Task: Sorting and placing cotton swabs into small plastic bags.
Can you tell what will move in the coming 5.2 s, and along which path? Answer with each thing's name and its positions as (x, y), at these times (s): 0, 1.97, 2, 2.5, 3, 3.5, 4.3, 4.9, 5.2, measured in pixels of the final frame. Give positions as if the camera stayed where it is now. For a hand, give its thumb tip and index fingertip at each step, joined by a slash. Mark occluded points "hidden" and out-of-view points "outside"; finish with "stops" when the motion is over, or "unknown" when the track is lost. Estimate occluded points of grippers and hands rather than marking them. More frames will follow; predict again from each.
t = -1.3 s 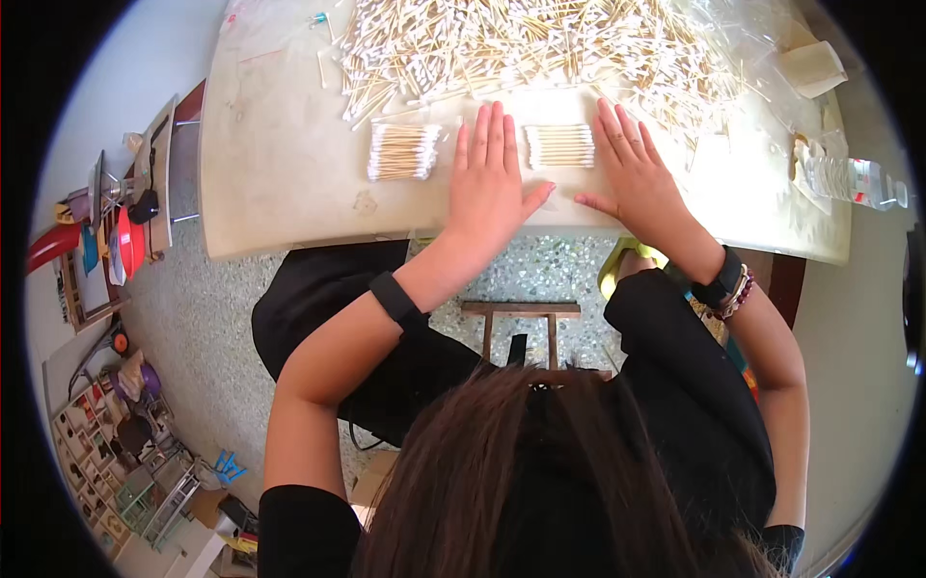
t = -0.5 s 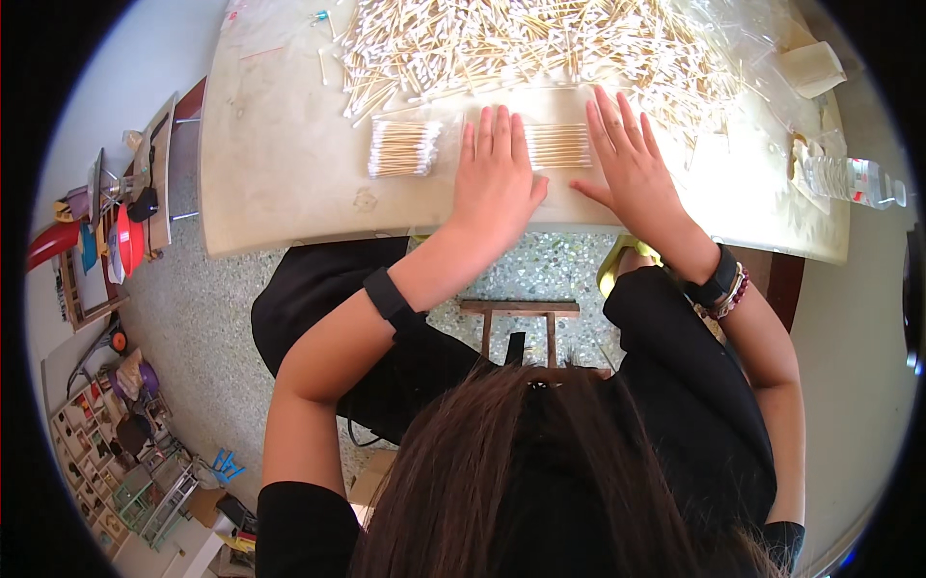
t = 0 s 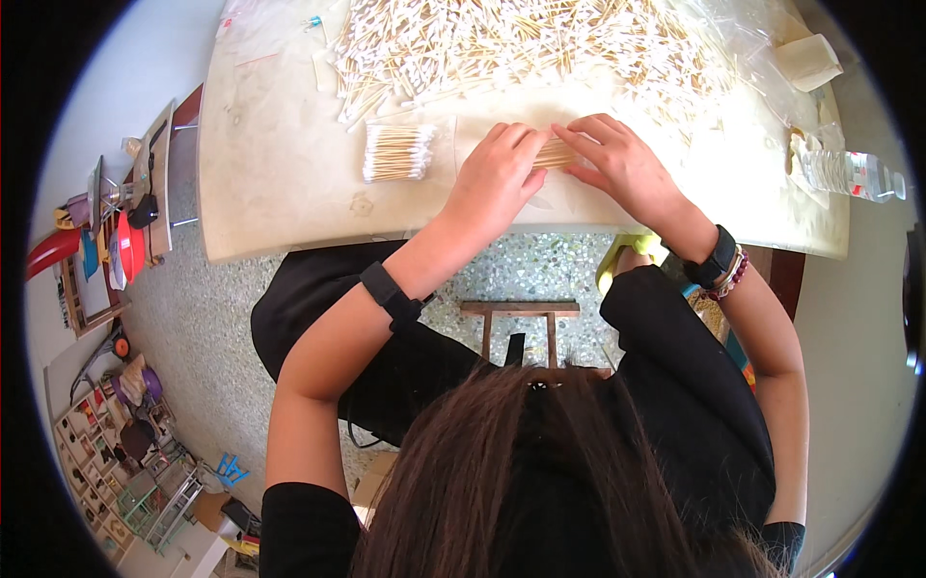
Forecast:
bundle of cotton swabs: (554, 150) (557, 164) (557, 164) (560, 167) (562, 169) (562, 169) (573, 193) (555, 171) (561, 164)
left hand: (542, 171)/(547, 133) (547, 172)/(547, 156) (546, 172)/(546, 156) (547, 175)/(546, 165) (551, 179)/(549, 168) (554, 178)/(552, 169) (560, 191)/(540, 174) (531, 149)/(524, 178) (549, 173)/(551, 159)
right hand: (577, 165)/(556, 125) (576, 173)/(573, 157) (575, 173)/(574, 158) (582, 175)/(577, 158) (582, 173)/(578, 160) (583, 171)/(582, 161) (556, 156)/(592, 218) (546, 137)/(577, 190) (555, 127)/(576, 186)

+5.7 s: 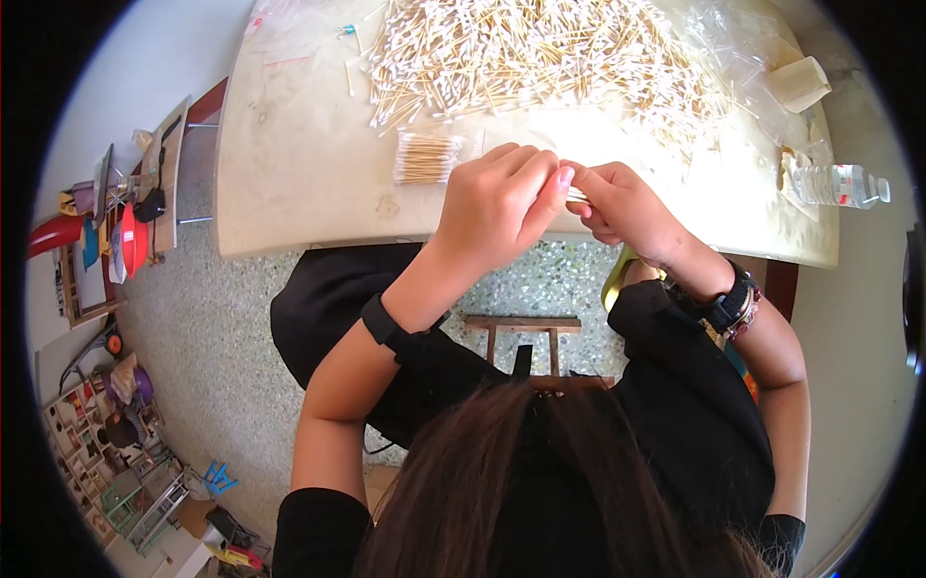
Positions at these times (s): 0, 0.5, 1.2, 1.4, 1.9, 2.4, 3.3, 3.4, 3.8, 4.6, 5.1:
bundle of cotton swabs: (576, 194) (573, 193) (553, 169) (554, 167) (577, 210) (571, 224) (571, 201) (572, 200) (574, 182) (575, 193) (572, 194)
small plastic bag of cotton swabs: (430, 159) (430, 159) (430, 159) (430, 159) (430, 159) (430, 159) (423, 155) (422, 153) (521, 180) (541, 197) (536, 195)
left hand: (561, 171)/(555, 173) (555, 164)/(549, 193) (515, 137)/(509, 175) (518, 138)/(510, 175) (559, 185)/(545, 197) (560, 207)/(539, 214) (487, 164)/(460, 173) (482, 166)/(457, 172) (557, 192)/(550, 203) (567, 247)/(534, 171) (576, 253)/(571, 176)
right hand: (562, 161)/(583, 216) (567, 157)/(568, 215) (588, 189)/(584, 170) (591, 188)/(587, 170) (563, 182)/(558, 236) (553, 198)/(578, 250) (569, 180)/(593, 216) (570, 179)/(593, 215) (578, 164)/(592, 197) (580, 176)/(593, 202) (574, 178)/(580, 190)

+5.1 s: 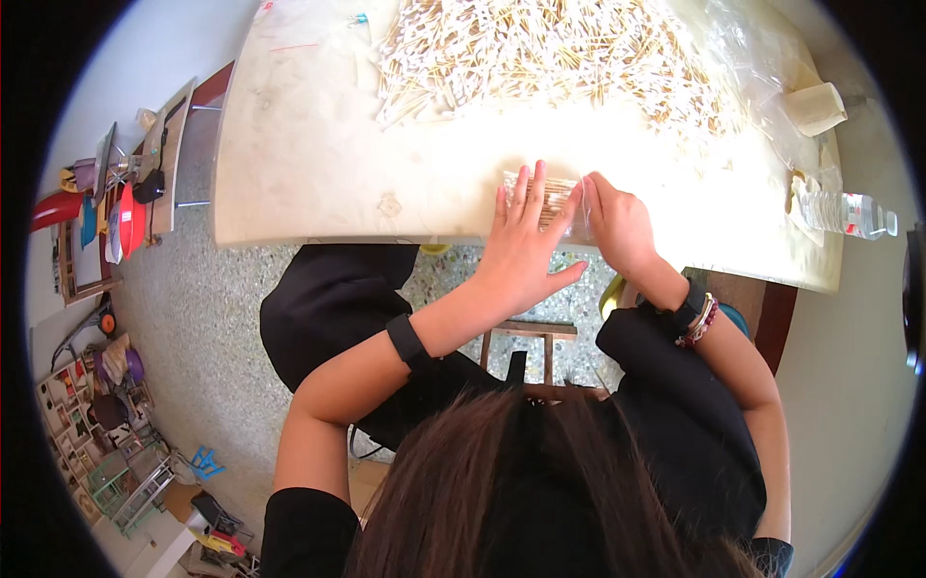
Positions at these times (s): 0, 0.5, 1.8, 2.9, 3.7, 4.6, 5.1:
left hand: (579, 264)/(579, 186) (569, 256)/(555, 179) (559, 254)/(557, 179) (560, 253)/(556, 179) unknown
right hand: (582, 187)/(588, 199) (594, 189)/(597, 209) (580, 200)/(586, 222) (590, 208)/(594, 224) (596, 212)/(596, 199) (592, 200)/(598, 207) (588, 208)/(598, 226)

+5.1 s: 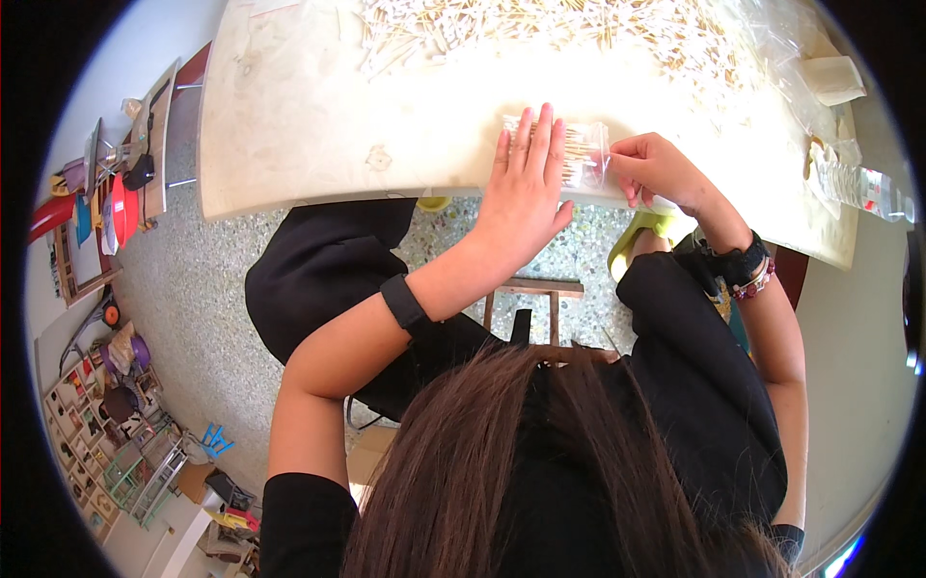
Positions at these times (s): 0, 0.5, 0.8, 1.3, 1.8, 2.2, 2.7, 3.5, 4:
small plastic bag of cotton swabs: (556, 153) (558, 153) (555, 152) (554, 152) (545, 154) (547, 155) (555, 151) (524, 144) (404, 132)
right hand: (598, 158)/(609, 178) (607, 150)/(606, 173) (593, 149)/(590, 172) (594, 150)/(599, 168) (574, 153)/(583, 168) (585, 154)/(590, 175) (598, 140)/(603, 158) (611, 12)/outside outside

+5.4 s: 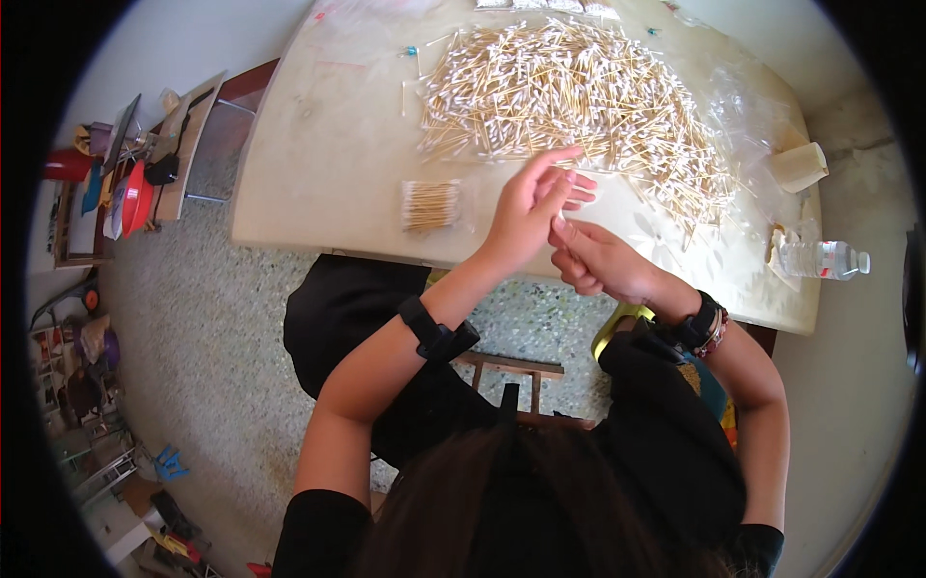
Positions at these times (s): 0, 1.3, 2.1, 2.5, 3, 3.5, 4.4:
bundle of cotton swabs: (560, 217) (578, 210) (575, 204) (578, 197) (575, 188) (574, 195) (592, 198)
left hand: (568, 172)/(578, 151) (572, 214)/(573, 204) unknown
right hand: (554, 221)/(569, 250) (599, 244)/(589, 190) (572, 244)/(587, 185) (576, 243)/(589, 184) (575, 234)/(585, 170) (573, 260)/(586, 193) (591, 230)/(607, 177)

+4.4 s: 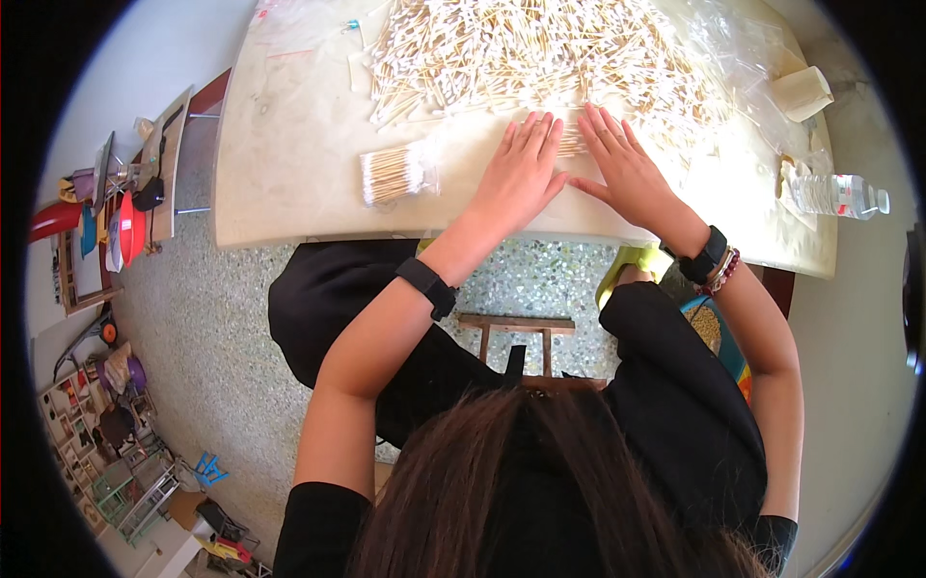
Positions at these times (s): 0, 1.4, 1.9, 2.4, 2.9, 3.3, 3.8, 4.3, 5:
bundle of cotton swabs: (570, 140) (547, 143) stops
single cotton swab: hidden hidden hidden hidden (558, 108) (546, 126) hidden hidden hidden
right hand: (575, 175)/(584, 115) (564, 191)/(589, 122) unknown

